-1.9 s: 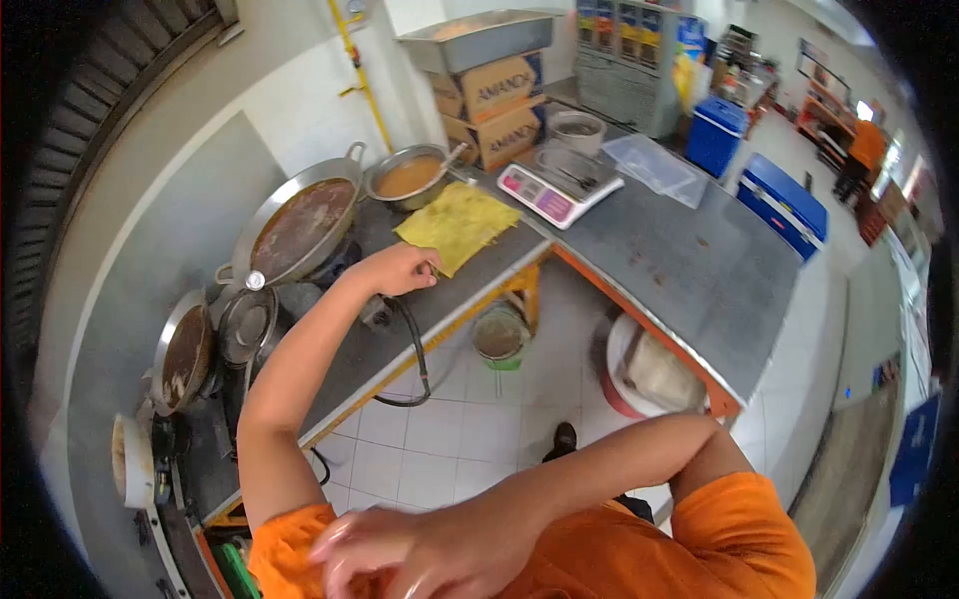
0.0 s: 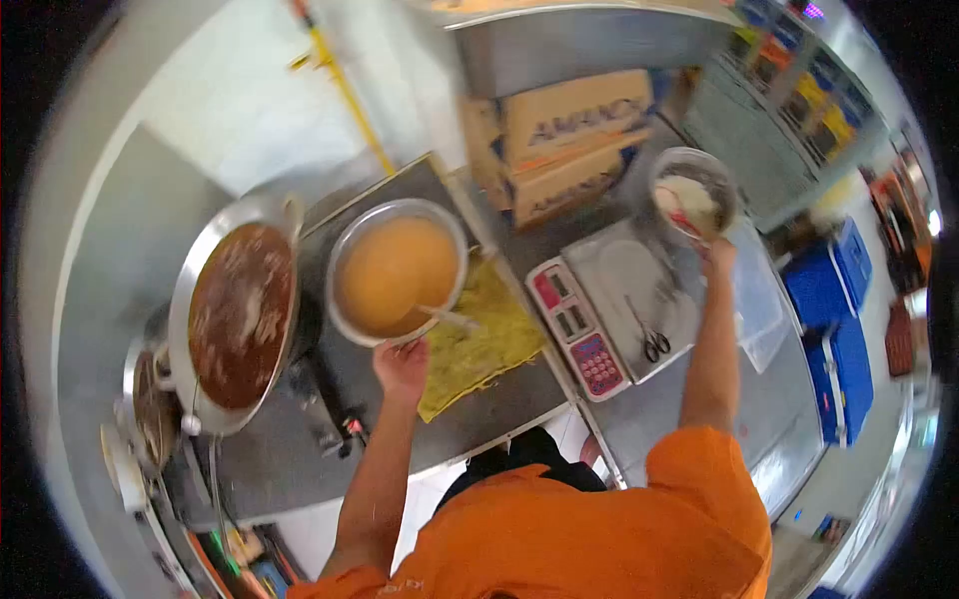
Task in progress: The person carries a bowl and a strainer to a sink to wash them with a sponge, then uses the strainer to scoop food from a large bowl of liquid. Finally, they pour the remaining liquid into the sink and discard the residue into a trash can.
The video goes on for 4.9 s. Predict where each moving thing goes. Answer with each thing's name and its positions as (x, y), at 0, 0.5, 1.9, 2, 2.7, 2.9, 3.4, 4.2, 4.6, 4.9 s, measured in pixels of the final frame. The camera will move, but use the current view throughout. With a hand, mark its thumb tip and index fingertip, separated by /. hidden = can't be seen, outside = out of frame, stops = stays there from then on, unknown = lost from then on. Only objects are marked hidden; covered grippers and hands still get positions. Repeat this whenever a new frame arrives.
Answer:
large steel bowl: (397, 273) (376, 306) (375, 315) (375, 319) (403, 524) outside outside outside hidden hidden
small metal pot: (691, 195) (516, 246) (337, 295) (337, 305) (360, 594) outside hidden hidden hidden hidden
pink plastic spoon: (679, 214) (519, 272) (396, 300) (396, 304) (398, 521) outside outside outside hidden hidden
metal-handled strainer: (442, 314) (417, 359) (412, 377) (416, 389) outside outside hidden hidden hidden hidden
left hand: (387, 338)/(403, 336) (388, 365)/(403, 363) (346, 375)/(357, 376) (345, 382)/(357, 383) (376, 598)/(392, 591) outside unknown
right hand: (703, 243)/(707, 236) (606, 272)/(600, 269) (427, 219)/(418, 234) (431, 222)/(425, 235) (383, 394)/(384, 392) (369, 542)/(371, 521) outside outside outside unknown

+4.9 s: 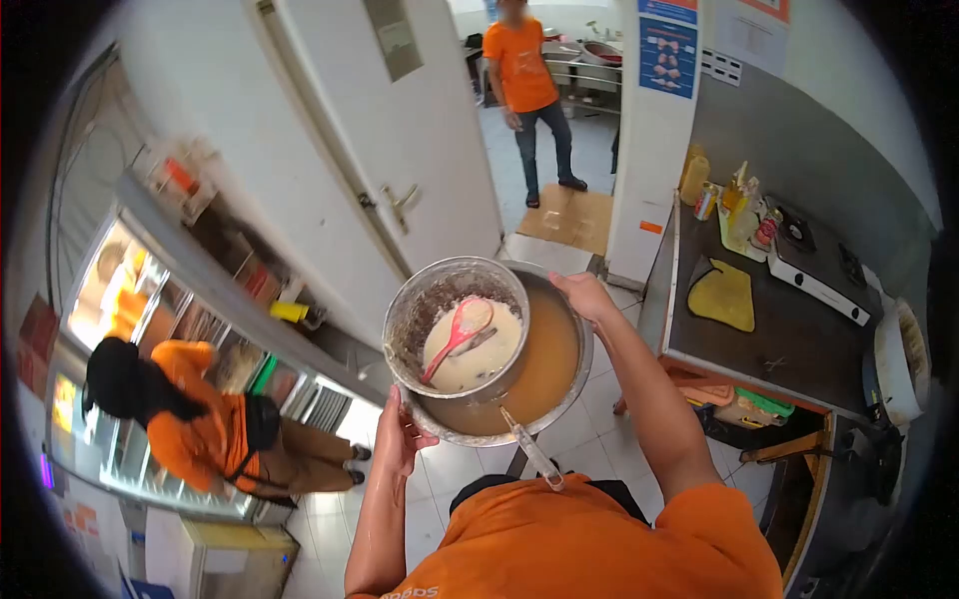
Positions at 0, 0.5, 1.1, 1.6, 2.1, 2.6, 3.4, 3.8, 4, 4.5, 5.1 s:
large steel bowl: (502, 362) (556, 220) (558, 124) (541, 98) (531, 76) (515, 61) (506, 54) stops
small metal pot: (457, 329) (526, 187) (539, 99) (530, 80) (524, 63) (511, 51) (506, 45) stops
pink plastic spoon: (457, 334) (523, 192) (539, 103) (529, 84) (524, 66) (512, 53) stops
metal-handled strainer: (526, 443) (577, 254) (572, 134) (555, 100) (536, 75) (519, 61) (506, 53) (501, 56) (499, 57) stops
left hand: (391, 389)/(425, 397) (479, 205)/(499, 225) (513, 106)/(522, 119) (509, 81)/(515, 91) (502, 61)/(508, 70) (492, 50)/(497, 56) (489, 42)/(492, 47) (489, 48)/(492, 53) stops
right hand: (550, 275)/(548, 293) (591, 165)/(593, 182) (582, 96)/(585, 108) (562, 77)/(564, 86) (549, 59)/(550, 66) (530, 49)/(531, 53) (521, 46)/(520, 50) (520, 52)/(519, 55) (520, 54)/(519, 58) (517, 45)/(518, 49) (512, 50)/(513, 52)

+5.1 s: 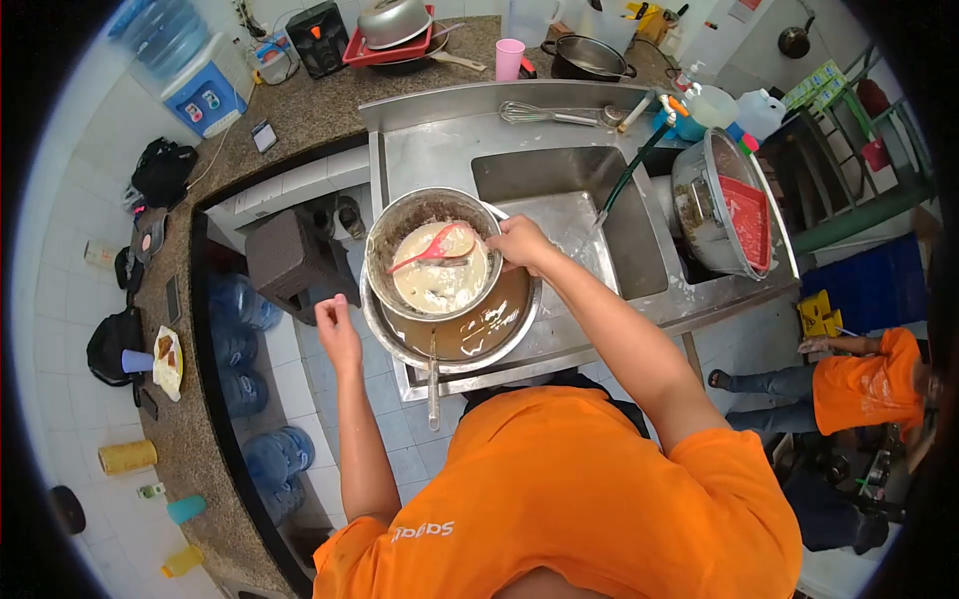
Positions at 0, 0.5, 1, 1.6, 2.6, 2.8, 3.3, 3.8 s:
small metal pot: (433, 255) (594, 159) (580, 246) (587, 250) stops
pink plastic spoon: (435, 249) (581, 160) (577, 242) (599, 248) (582, 266) (578, 270) (599, 247) (600, 245)
left hand: (337, 299)/(343, 306) (495, 288)/(496, 296) (621, 300)/(616, 299) (716, 165)/(701, 159) (572, 221)/(566, 220) (576, 217)/(571, 218) (598, 236)/(602, 240) (597, 238)/(595, 239)
right hand: (487, 241)/(494, 248) (637, 184)/(629, 184) (591, 249)/(588, 248) (571, 277)/(570, 280) (563, 245)/(570, 250) (570, 251)/(579, 257) (602, 258)/(601, 256) (612, 252)/(611, 255)

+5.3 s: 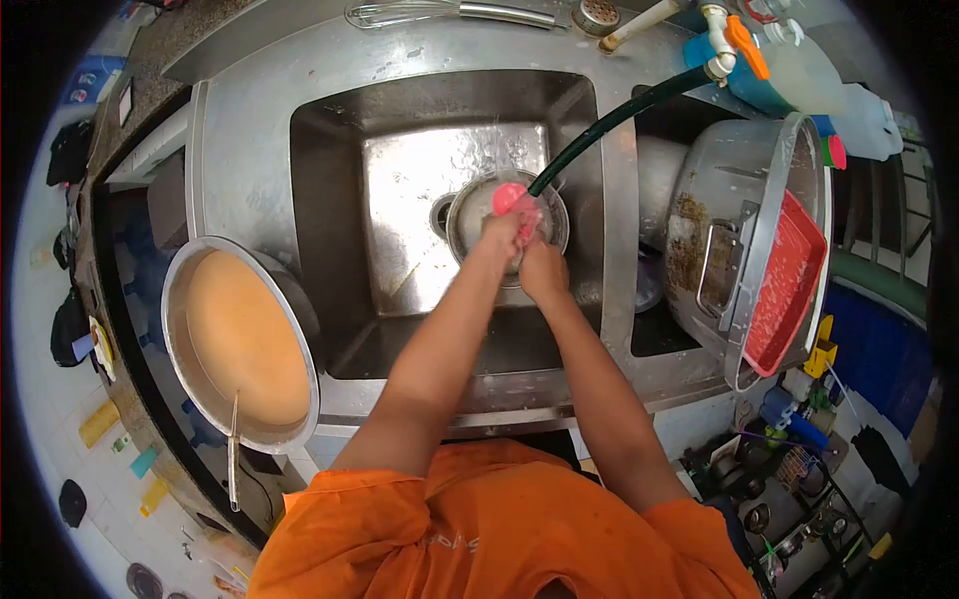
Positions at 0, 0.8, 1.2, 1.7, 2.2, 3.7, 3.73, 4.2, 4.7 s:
pink plastic spoon: (515, 211) (513, 239) (494, 192) (504, 193) (475, 270) (472, 260) (474, 254) (481, 257) (502, 272)
yellow sponge: hidden hidden (814, 70) (855, 67) (460, 237) (486, 275) (482, 283) (506, 208) (518, 212)
left hand: (523, 209)/(522, 214) (538, 209)/(532, 218) (515, 194)/(505, 198) (504, 194)/(512, 197) (490, 252)/(492, 220) (470, 278)/(484, 279) (474, 278)/(488, 277) (477, 278)/(486, 268) (493, 279)/(512, 310)
right hand: (525, 252)/(533, 251) (791, 86)/(772, 61) (823, 77)/(819, 67) unknown

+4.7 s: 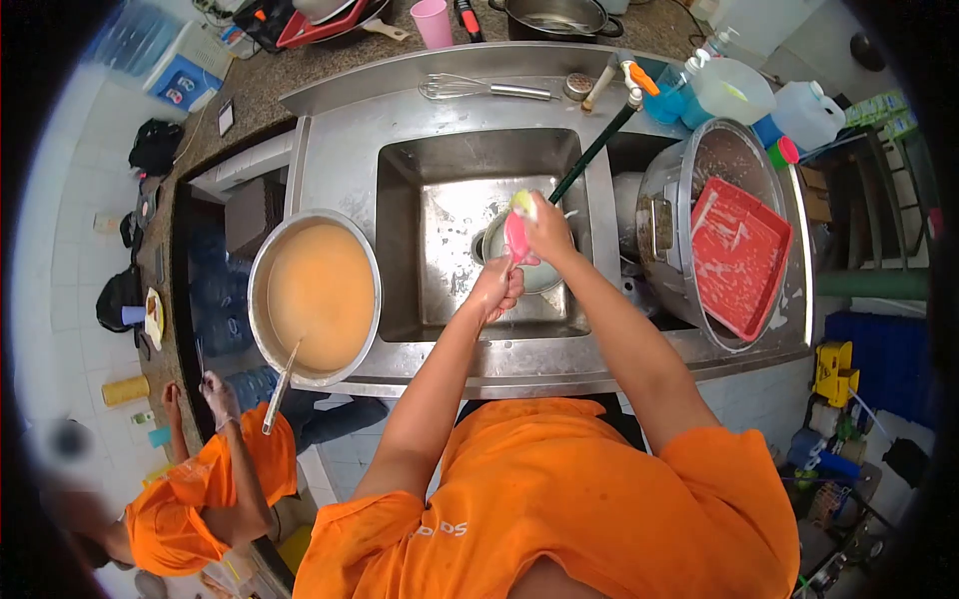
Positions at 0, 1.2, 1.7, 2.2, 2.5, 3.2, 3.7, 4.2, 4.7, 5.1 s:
pink plastic spoon: (515, 244) (483, 232) (503, 218) (482, 221) (471, 230) (450, 249) (456, 243) (499, 234) (511, 235) (513, 236)
yellow sponge: (524, 205) (525, 207) (495, 237) (500, 228) (492, 252) (485, 285) (493, 274) (495, 254) (506, 248) (510, 253)
left hand: (510, 250)/(523, 271) (485, 250)/(493, 252) (504, 259)/(502, 241) (493, 240)/(499, 231) (482, 242)/(498, 240) (464, 257)/(487, 246) (473, 263)/(490, 255) (495, 272)/(499, 259) (505, 279)/(510, 263) (509, 280)/(511, 265)
right hand: (518, 222)/(524, 204) (525, 200)/(528, 197) (507, 248)/(504, 240) (500, 248)/(494, 233) (496, 262)/(488, 242) (499, 289)/(491, 280) (500, 286)/(490, 272) (512, 268)/(495, 254) (524, 259)/(507, 248) (523, 268)/(510, 256)

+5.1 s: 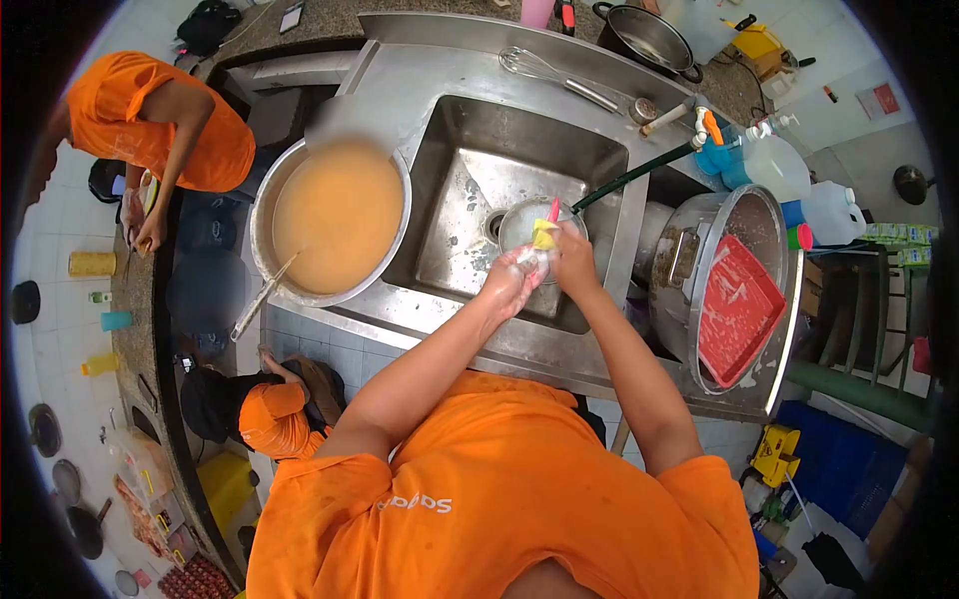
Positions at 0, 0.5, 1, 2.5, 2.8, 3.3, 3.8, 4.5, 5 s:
pink plastic spoon: (551, 219) (540, 221) (535, 217) (551, 204) (567, 209) (572, 223) hidden hidden hidden
yellow sponge: (544, 234) (540, 240) (534, 242) (539, 235) (573, 225) (593, 239) (591, 256) (508, 223) (502, 239)
left hand: (533, 258)/(539, 244) (537, 256)/(541, 243) (530, 251)/(535, 240) (529, 255)/(542, 241) (539, 252)/(543, 245) (564, 246)/(570, 251) (639, 199)/(637, 189) (503, 239)/(502, 227) (499, 246)/(497, 223)
right hand: (551, 251)/(543, 236) (545, 250)/(539, 234) (541, 246)/(534, 234) (553, 248)/(548, 232) (558, 222)/(561, 220) (592, 209)/(586, 209) (595, 249)/(593, 238) (508, 226)/(524, 216) (511, 237)/(508, 228)

